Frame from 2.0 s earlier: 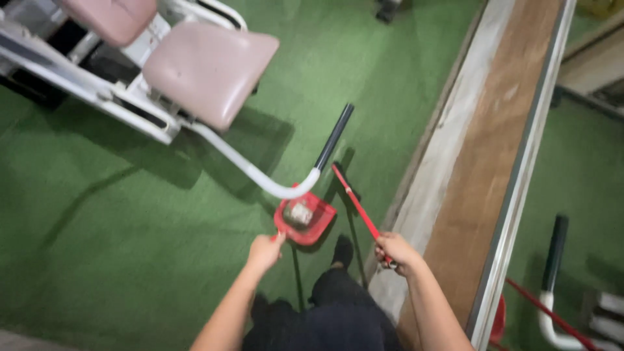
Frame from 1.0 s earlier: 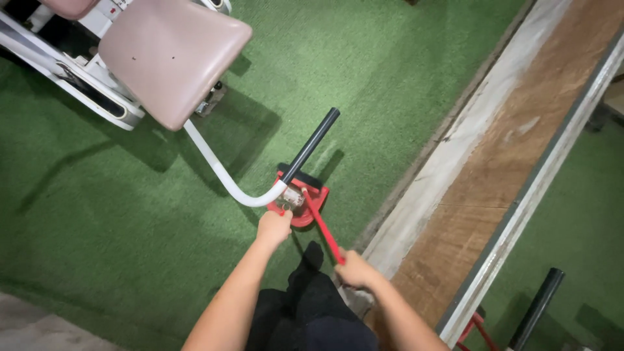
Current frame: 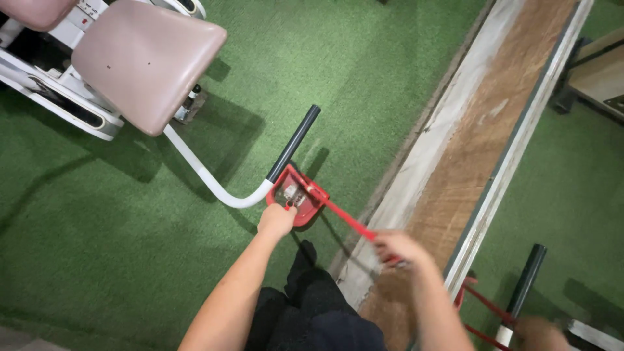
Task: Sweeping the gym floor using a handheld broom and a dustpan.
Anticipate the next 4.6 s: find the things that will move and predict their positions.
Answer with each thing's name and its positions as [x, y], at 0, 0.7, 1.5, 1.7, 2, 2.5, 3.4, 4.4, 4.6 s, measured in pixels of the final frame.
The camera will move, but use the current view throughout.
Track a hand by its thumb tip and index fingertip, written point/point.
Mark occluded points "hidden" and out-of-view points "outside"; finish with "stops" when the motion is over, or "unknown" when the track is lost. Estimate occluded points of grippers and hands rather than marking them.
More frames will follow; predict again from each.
red long-handled dustpan: [296, 197] [294, 202] [299, 182] [300, 180] [315, 158] [318, 142] [338, 114] stops
red broom with black bristles: [341, 214] [318, 215] [334, 197] [325, 201] [378, 169] [340, 175] [432, 98] [403, 99] [361, 132]
left hand: [294, 208]/[283, 217] [294, 211]/[283, 220] [299, 197]/[291, 213] [299, 193]/[292, 208] [301, 176]/[288, 188] [316, 154]/[303, 163] [332, 126]/[323, 142] [338, 114]/[326, 126] [336, 116]/[325, 127]
right hand: [374, 242]/[368, 238] [338, 259]/[331, 253] [335, 251]/[335, 253] [345, 249]/[343, 233] [411, 222]/[408, 208] [335, 220]/[339, 206] [434, 126]/[433, 126] [410, 133]/[406, 130] [368, 177]/[369, 176]

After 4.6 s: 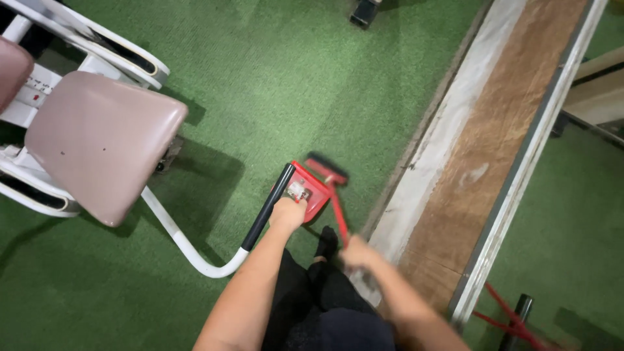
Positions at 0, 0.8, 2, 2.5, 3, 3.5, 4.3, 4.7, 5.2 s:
red long-handled dustpan: [305, 192] [305, 186] [318, 118] [317, 121] [309, 123] [307, 123] [302, 134] [296, 117] [291, 115]
red broom with black bristles: [335, 203] [343, 195] [372, 107] [374, 93] [347, 137] [377, 98] [350, 119] [327, 60] [305, 19]
left hand: [304, 201]/[294, 209] [299, 196]/[299, 207] [316, 131]/[308, 148] [315, 130]/[305, 145] [310, 127]/[301, 143] [311, 124]/[304, 139] [299, 144]/[293, 157] [292, 137]/[299, 152] [298, 128]/[309, 142]
right hand: [343, 255]/[344, 249] [363, 228]/[360, 236] [388, 156]/[392, 155] [425, 105]/[409, 104] [386, 167]/[372, 160] [406, 131]/[398, 132] [394, 133]/[383, 129] [367, 76]/[366, 82] [339, 30]/[335, 35]

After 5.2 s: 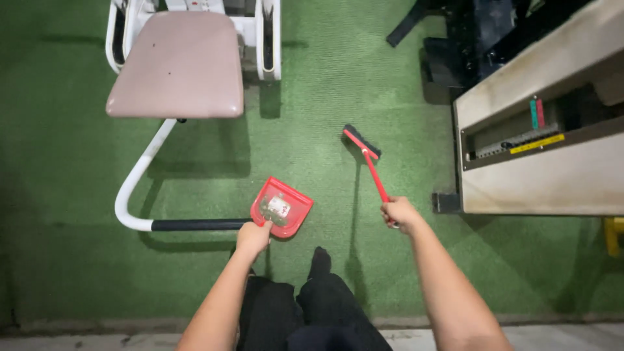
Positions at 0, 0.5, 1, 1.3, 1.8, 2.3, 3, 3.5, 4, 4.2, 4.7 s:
red long-handled dustpan: [281, 208] [282, 209] [278, 205] [275, 209] [275, 203] [269, 203] [269, 209] [279, 206] [284, 222] [271, 225] [257, 228]
red broom with black bristles: [373, 172] [325, 226] [333, 179] [330, 222] [325, 194] [332, 193] [332, 215] [324, 208] [337, 140] [319, 136] [303, 208]
left hand: [270, 222]/[266, 237] [273, 221]/[265, 231] [273, 220]/[263, 230] [274, 216]/[264, 227] [274, 213]/[264, 224] [272, 213]/[264, 223] [271, 216]/[264, 224] [280, 214]/[268, 225] [265, 260]/[274, 276] [257, 261]/[269, 270] [252, 233]/[256, 250]
right hand: [382, 207]/[378, 205] [360, 271]/[350, 257] [352, 219]/[350, 218] [387, 254]/[375, 237] [356, 237]/[356, 232] [381, 237]/[372, 220] [392, 254]/[382, 236] [367, 245]/[356, 238] [389, 149]/[385, 152] [342, 158]/[341, 159] [364, 216]/[347, 208]

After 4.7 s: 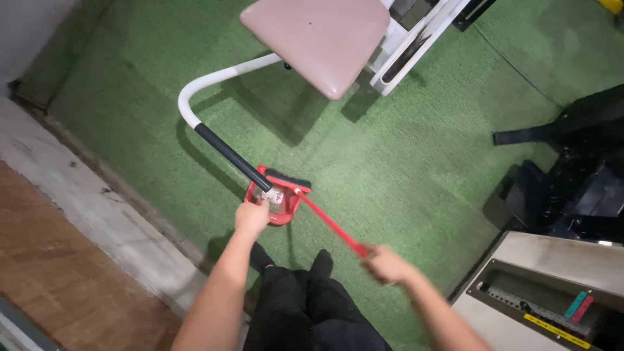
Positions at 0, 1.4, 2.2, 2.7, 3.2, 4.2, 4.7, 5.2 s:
red long-handled dustpan: [274, 199] [287, 202] [297, 207] [288, 211] [295, 211] [324, 136] [319, 134] [317, 136]
red broom with black bristles: [322, 214] [376, 200] [400, 203] [319, 245] [342, 247] [422, 126] [358, 162] [414, 130]
left hand: [267, 200]/[258, 215] [278, 223]/[266, 231] [287, 221]/[273, 227] [273, 224]/[265, 235] [272, 212]/[260, 226] [301, 148]/[291, 169] [306, 142]/[291, 155] [309, 145]/[295, 156]
right hand: [366, 266]/[356, 245] [377, 240]/[375, 241] [406, 251]/[403, 235] [332, 306]/[331, 283] [338, 300]/[336, 302] [428, 163]/[421, 160] [387, 206]/[378, 193] [417, 170]/[412, 167]

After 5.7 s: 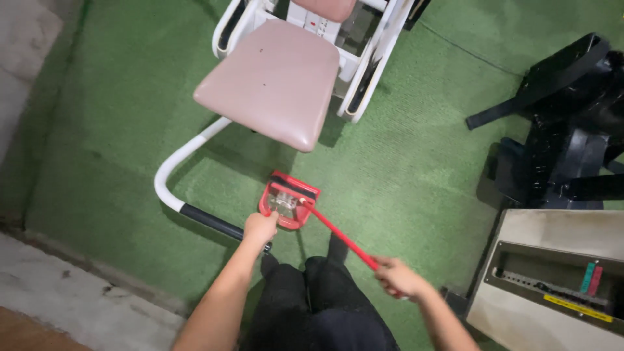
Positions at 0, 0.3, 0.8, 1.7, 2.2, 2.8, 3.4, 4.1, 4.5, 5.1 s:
red long-handled dustpan: [288, 202] [273, 198] [247, 187] [242, 184] [241, 190] [300, 216] [325, 237] [392, 291] [391, 294] [379, 282]
red broom with black bristles: [331, 227] [363, 194] [300, 201] [304, 181] [287, 224] [401, 245] [365, 291] [413, 334] outside [387, 328]
left hand: [276, 213]/[275, 228] [242, 205]/[239, 221] [240, 197]/[229, 205] [228, 195]/[217, 205] [229, 206]/[220, 221] [277, 228]/[260, 230] [317, 252]/[306, 247] [375, 307]/[359, 295] [386, 312]/[368, 299] [369, 289]/[350, 297]
right hand: [377, 276]/[369, 256] [406, 241]/[401, 234] [299, 253]/[301, 254] [300, 216]/[302, 218] [327, 280]/[321, 259] [393, 272]/[395, 274] outside/[384, 335] outside outside outside

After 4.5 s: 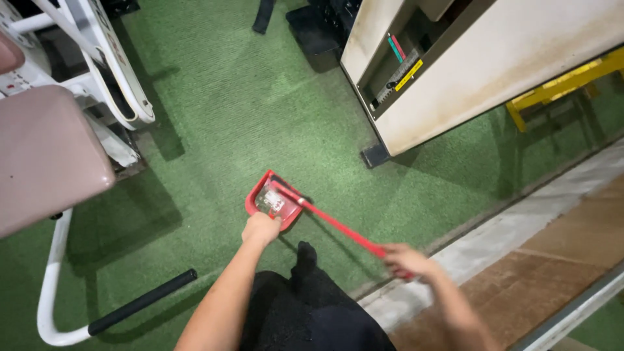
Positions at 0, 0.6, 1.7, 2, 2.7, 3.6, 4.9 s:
red long-handled dustpan: [274, 202] [265, 204] [231, 184] [242, 167] [253, 156] [247, 154] [219, 167]
red broom with black bristles: [331, 221] [310, 223] [319, 185] [337, 163] [333, 152] [306, 165] [251, 197]
left hand: [280, 218]/[267, 223] [263, 216]/[259, 236] [210, 197]/[203, 217] [222, 180]/[215, 201] [243, 163]/[232, 172] [243, 161]/[230, 168] [209, 175]/[212, 183]
right hand: [385, 260]/[375, 245] [313, 269]/[311, 263] [343, 219]/[345, 219] [337, 190]/[339, 191] [375, 179]/[366, 173] [343, 200]/[337, 193] [247, 237]/[244, 240]

